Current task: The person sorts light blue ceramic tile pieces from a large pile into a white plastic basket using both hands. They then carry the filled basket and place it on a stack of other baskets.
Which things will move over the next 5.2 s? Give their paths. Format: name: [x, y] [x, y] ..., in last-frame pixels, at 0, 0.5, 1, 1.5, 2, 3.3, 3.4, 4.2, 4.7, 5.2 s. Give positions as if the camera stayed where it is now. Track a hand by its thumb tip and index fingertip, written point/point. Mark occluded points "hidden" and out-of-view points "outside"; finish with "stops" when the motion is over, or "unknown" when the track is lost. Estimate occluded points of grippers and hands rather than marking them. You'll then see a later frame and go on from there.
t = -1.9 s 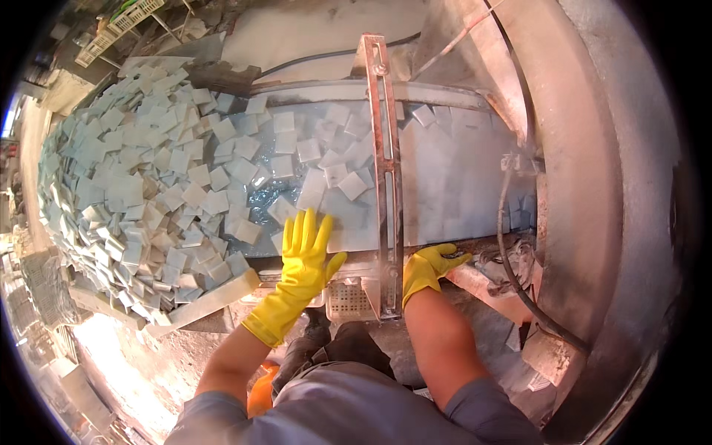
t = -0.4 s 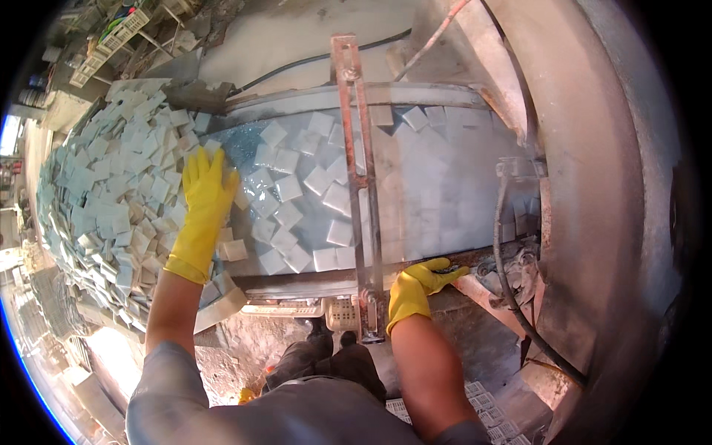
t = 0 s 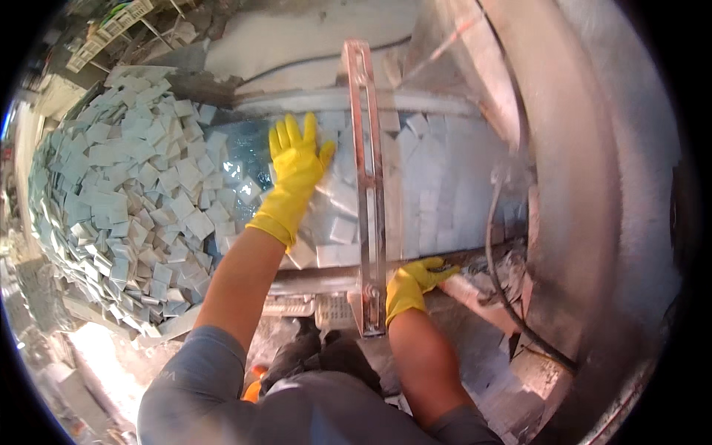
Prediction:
square light blue tile: hidden hidden [262, 187] [262, 187] [262, 187] [262, 187] [262, 187] [262, 187] [262, 162] [259, 152]
left hand: [330, 144]/[313, 115] [264, 152]/[259, 131] [330, 232]/[325, 193] [352, 260]/[339, 221] [314, 244]/[296, 207] [319, 247]/[322, 213] [334, 247]/[332, 208] [282, 228]/[256, 196] [305, 204]/[287, 168] [299, 211]/[274, 181]

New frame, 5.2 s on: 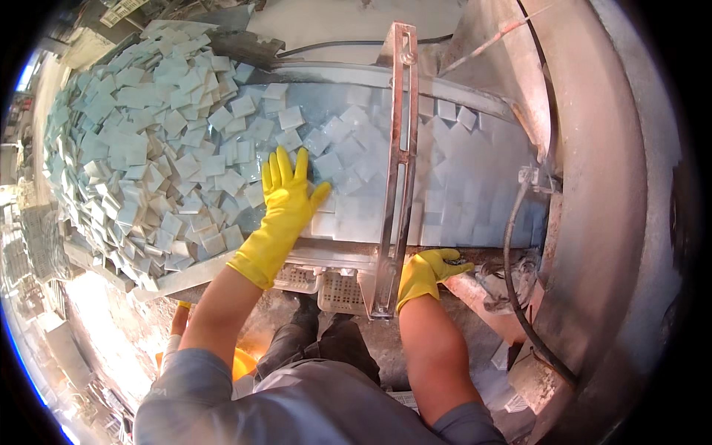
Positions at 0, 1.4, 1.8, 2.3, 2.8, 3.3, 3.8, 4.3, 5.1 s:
left hand: [323, 184]/[302, 149] [337, 157]/[332, 117] [336, 153]/[330, 112] [364, 147]/[351, 100] [345, 124]/[339, 98] [342, 159]/[329, 120] [264, 132]/[252, 103] [300, 125]/[266, 100] [304, 139]/[280, 109]

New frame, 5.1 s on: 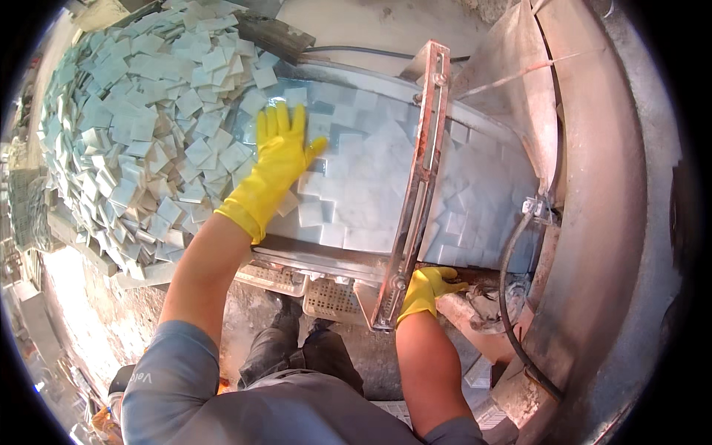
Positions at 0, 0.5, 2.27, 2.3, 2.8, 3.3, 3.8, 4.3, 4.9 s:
left hand: [317, 140]/[298, 105] [315, 109]/[298, 77] [298, 191]/[291, 152] [295, 193]/[287, 155] [336, 236]/[309, 196] [263, 208]/[252, 171] [328, 237]/[306, 203] [282, 184]/[282, 177] [262, 111]/[260, 82]

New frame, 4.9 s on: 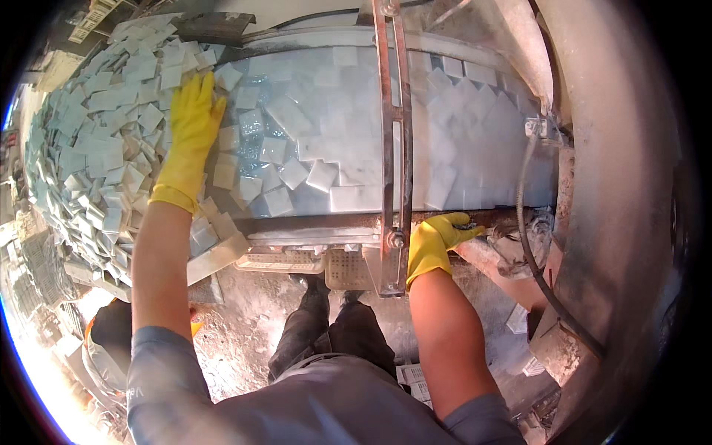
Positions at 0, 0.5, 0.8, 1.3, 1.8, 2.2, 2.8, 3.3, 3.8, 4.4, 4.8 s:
left hand: [225, 101]/[214, 74] [271, 114]/[245, 89] [262, 96]/[244, 68] [293, 129]/[276, 92] [312, 184]/[286, 148] [273, 203]/[265, 178] [238, 178]/[243, 163] [321, 194]/[327, 151] [358, 202]/[374, 159] [279, 150]/[260, 114] [279, 146]/[258, 112]
right hand: [473, 223]/[477, 228] [465, 225]/[474, 228] [469, 224]/[481, 229] [470, 224]/[480, 230] [468, 212]/[484, 221] [468, 209]/[480, 216] [460, 213]/[476, 222] [458, 219]/[475, 228] [457, 219]/[476, 227] [459, 212]/[475, 223] [450, 192]/[465, 164]

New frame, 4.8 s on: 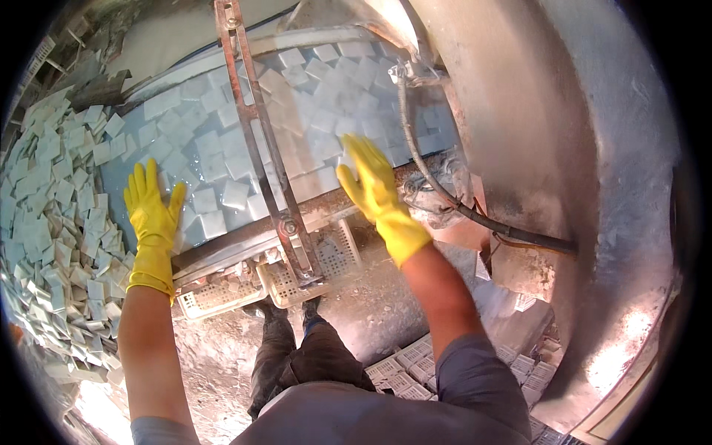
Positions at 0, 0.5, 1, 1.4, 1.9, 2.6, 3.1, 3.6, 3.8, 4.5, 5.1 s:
left hand: [176, 185]/[149, 159] [180, 186]/[151, 161] [182, 185]/[152, 159] [187, 189]/[155, 162] [188, 188]/[155, 164] [189, 189]/[156, 166] [190, 182]/[159, 156] [263, 175]/[223, 139] [261, 194]/[228, 151] [253, 157]/[233, 117] [300, 161]/[290, 141]
right hand: [342, 168]/[346, 137] [324, 157]/[352, 139] [366, 173]/[369, 155] [358, 77]/[387, 66] [362, 74]/[368, 61] [347, 97]/[344, 86] [378, 186]/[406, 173] [375, 214]/[384, 210] [365, 218]/[374, 211] [365, 235]/[375, 225] [369, 221]/[377, 212]

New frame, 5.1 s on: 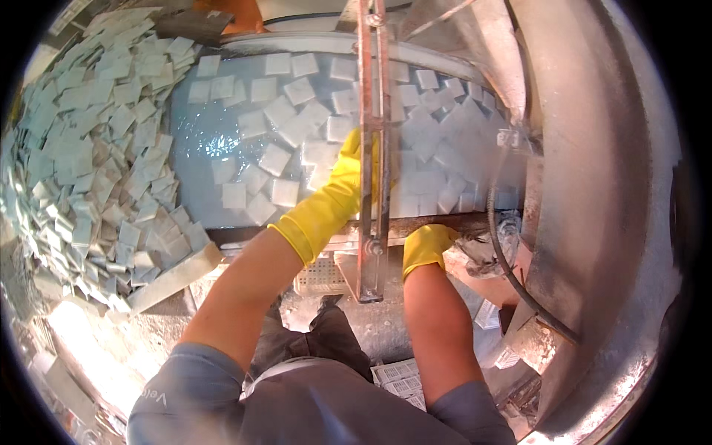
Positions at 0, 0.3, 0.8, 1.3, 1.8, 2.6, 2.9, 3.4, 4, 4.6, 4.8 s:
left hand: [383, 174]/[380, 151] [368, 165]/[376, 161] [209, 155]/[208, 135] [291, 203]/[275, 161] [262, 207]/[260, 185] [245, 175]/[229, 144] [241, 195]/[241, 165] [307, 211]/[276, 175] [262, 170]/[257, 146] [282, 279]/[281, 236] [251, 256]/[255, 227]

